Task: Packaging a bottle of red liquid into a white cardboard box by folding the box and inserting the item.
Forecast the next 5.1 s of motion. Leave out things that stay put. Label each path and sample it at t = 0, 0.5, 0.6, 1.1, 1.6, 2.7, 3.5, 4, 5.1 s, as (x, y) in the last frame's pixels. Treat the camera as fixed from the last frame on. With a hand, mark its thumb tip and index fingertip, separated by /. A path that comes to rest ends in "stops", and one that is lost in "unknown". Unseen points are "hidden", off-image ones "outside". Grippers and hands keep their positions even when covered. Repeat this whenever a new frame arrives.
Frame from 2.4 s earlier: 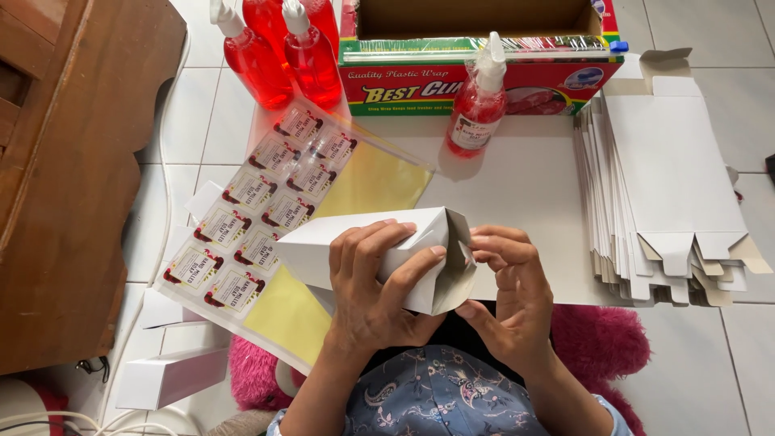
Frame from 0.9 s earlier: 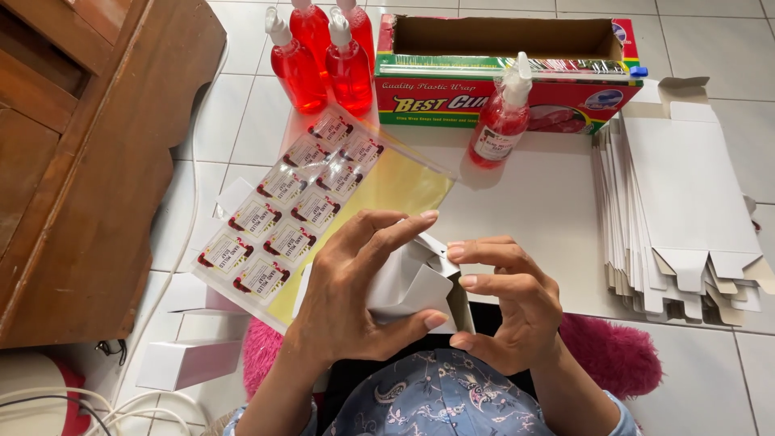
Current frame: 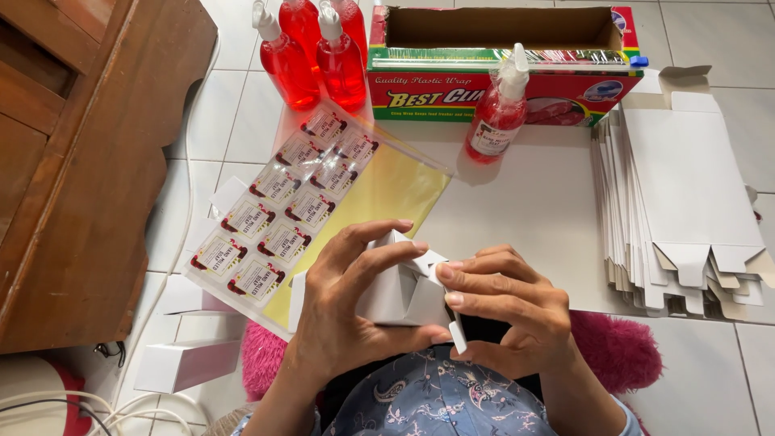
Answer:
white cardboard box: (394, 288) (396, 306) (397, 304) (391, 296) (402, 287) (408, 289) (415, 293) (408, 289) (405, 188)
left hand: (451, 339)/(423, 247) (455, 361)/(421, 289) (448, 355)/(429, 283) (445, 359)/(392, 254) (459, 351)/(419, 223) (439, 330)/(439, 243) (454, 337)/(406, 270) (444, 296)/(414, 259) (419, 127)/(417, 148)
right hand: (443, 350)/(450, 303) (446, 360)/(449, 341) (448, 358)/(442, 333) (439, 353)/(445, 315) (474, 337)/(483, 273) (470, 317)/(486, 245) (473, 323)/(489, 248) (446, 334)/(435, 266) (469, 252)/(485, 181)

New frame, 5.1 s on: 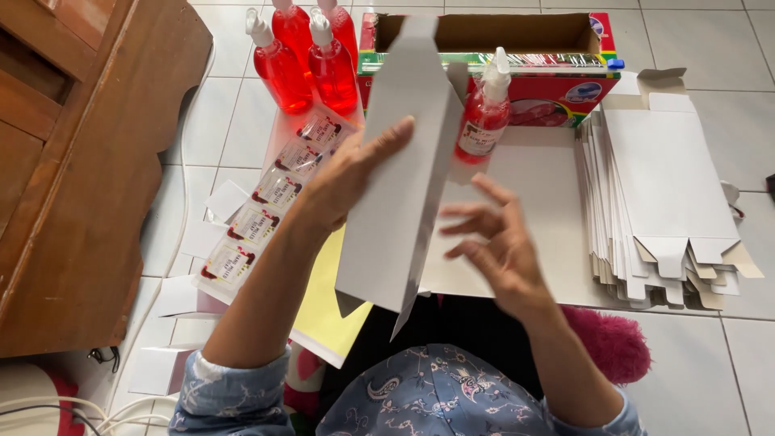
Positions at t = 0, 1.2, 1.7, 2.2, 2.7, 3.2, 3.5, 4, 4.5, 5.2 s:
white cardboard box: (400, 182) (319, 148) (276, 141) (254, 142) (384, 191) (385, 194) (383, 195) (373, 200) stops
yellow sheet of sticker labels: (309, 230) (319, 229) (322, 225) (310, 211) stops
left hand: (412, 122)/(411, 144) (262, 98)/(289, 76) (198, 110)/(240, 90) (288, 163)/(199, 113) (418, 213)/(390, 198) (437, 216)/(418, 194) (443, 217)/(424, 200) (444, 211)/(445, 201) (436, 207)/(445, 198) (437, 210)/(441, 204)
right hand: (462, 243)/(477, 176) (389, 275)/(386, 262) (387, 268)/(380, 262) (415, 245)/(397, 225) (460, 251)/(515, 206) (464, 231)/(475, 206) (459, 231)/(468, 208) (453, 215)/(463, 200) (450, 214)/(457, 202) (463, 218)/(458, 208)

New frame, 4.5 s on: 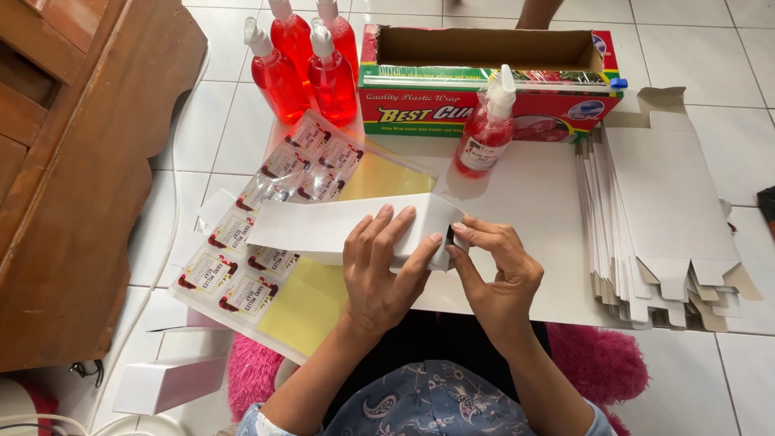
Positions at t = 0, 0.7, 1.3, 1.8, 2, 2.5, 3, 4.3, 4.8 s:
white cardboard box: (363, 228) (362, 231) (363, 230) (377, 228) (377, 227) (375, 224) (373, 219) (362, 213) (392, 223)
left hand: (432, 237)/(442, 231) (433, 240)/(439, 237) (434, 245)/(441, 246) (442, 256)/(442, 253) (441, 259)/(440, 252) (437, 259)/(434, 250) (444, 263)/(429, 240) (446, 276)/(423, 218) (469, 276)/(468, 224)
right hand: (447, 244)/(455, 233) (459, 249)/(455, 238) (457, 246)/(470, 229) (466, 236)/(467, 228) (465, 233)/(470, 230) (457, 239)/(462, 235) (456, 236)/(463, 235) (415, 267)/(441, 237) (439, 262)/(469, 259)

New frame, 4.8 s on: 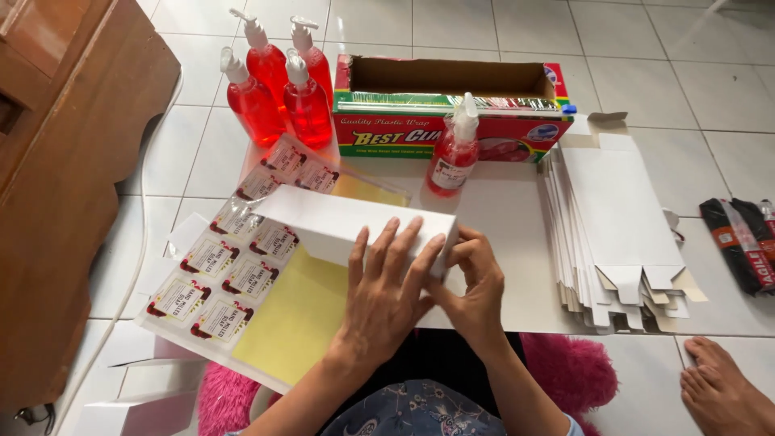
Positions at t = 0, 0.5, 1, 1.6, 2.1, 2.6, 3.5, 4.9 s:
white cardboard box: (369, 236) (391, 235) (359, 254) (436, 268) (374, 267) (382, 253) (363, 258) (360, 261)
labeled pump bottle of red liquid: (454, 159) (454, 159) (454, 159) (454, 159) (454, 159) (454, 159) (454, 159) (493, 216)
left hand: (445, 286)/(441, 235) (427, 292)/(322, 254) (421, 282)/(393, 252) (399, 288)/(372, 240) (370, 291)/(337, 237) (376, 290)/(342, 237) (372, 299)/(308, 224) (338, 309)/(287, 252)
right hand: (415, 274)/(444, 270) (471, 272)/(472, 237) (431, 286)/(428, 255) (470, 292)/(469, 258) (446, 276)/(458, 263) (433, 248)/(433, 213) (440, 175)/(499, 116) (490, 223)/(571, 190)

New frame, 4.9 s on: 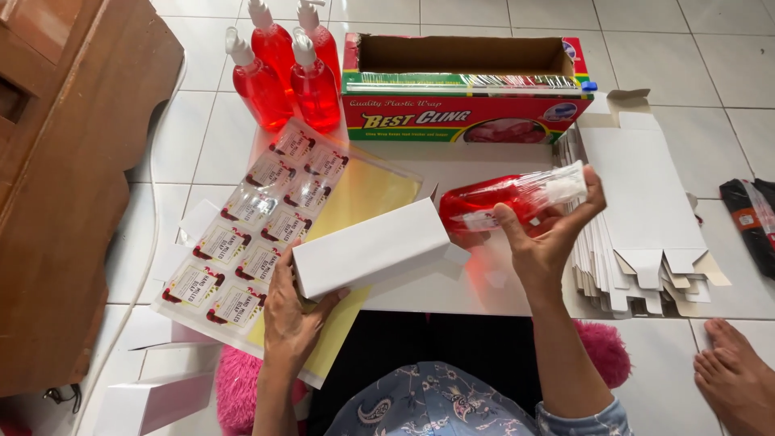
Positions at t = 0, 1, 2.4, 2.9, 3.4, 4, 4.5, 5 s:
white cardboard box: (371, 248) (375, 249) (393, 252) (415, 242) (469, 195) (460, 189) stops
labeled pump bottle of red liquid: (509, 200) (469, 220) (475, 220) (486, 186) (503, 136) (450, 159) (451, 164) (453, 178)
left hand: (348, 296)/(297, 239) (352, 293)/(303, 240) (361, 295)/(320, 243) (384, 288)/(331, 235) (449, 258)/(407, 213) (459, 247)/(418, 211) (460, 244)/(418, 208) (483, 210)/(417, 149)
right hand: (503, 207)/(589, 172) (506, 198)/(515, 186) (480, 215)/(467, 217) (482, 210)/(471, 197) (506, 154)/(489, 135) (452, 172)/(456, 168) (461, 174)/(452, 162) (585, 182)/(583, 154)

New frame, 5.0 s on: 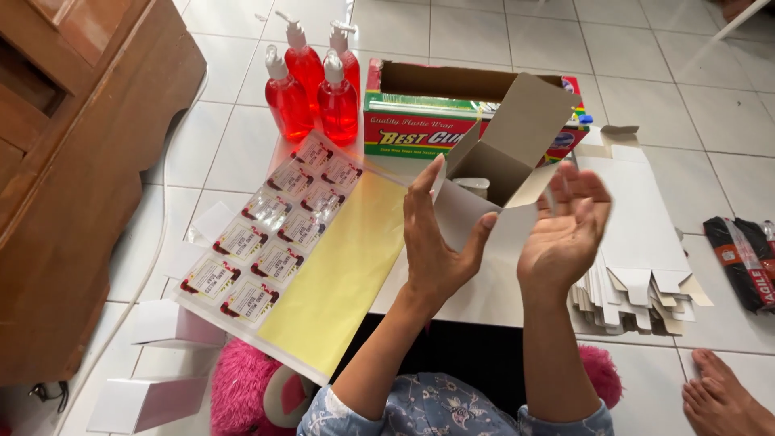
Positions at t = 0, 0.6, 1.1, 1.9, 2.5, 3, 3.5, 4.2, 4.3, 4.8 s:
white cardboard box: (478, 200) (479, 198) (476, 195) (486, 192) (480, 197) (484, 190) (376, 218) (342, 264) (306, 269) (115, 187)
left hand: (499, 217)/(441, 160) (516, 222)/(470, 179) (501, 214)/(445, 157) (511, 211)/(467, 154) (487, 229)/(428, 183) (467, 246)/(436, 203) (409, 270)/(346, 246) (336, 309)/(268, 287) (297, 313)/(220, 294) (180, 227)/(101, 207)
right hand: (590, 198)/(588, 174) (502, 184)/(533, 142) (484, 199)/(476, 178) (485, 214)/(470, 174) (472, 232)/(517, 182) (447, 241)/(486, 211) (446, 264)/(402, 213) (348, 343)/(349, 199) (270, 357)/(265, 210) (115, 216)/(86, 145)

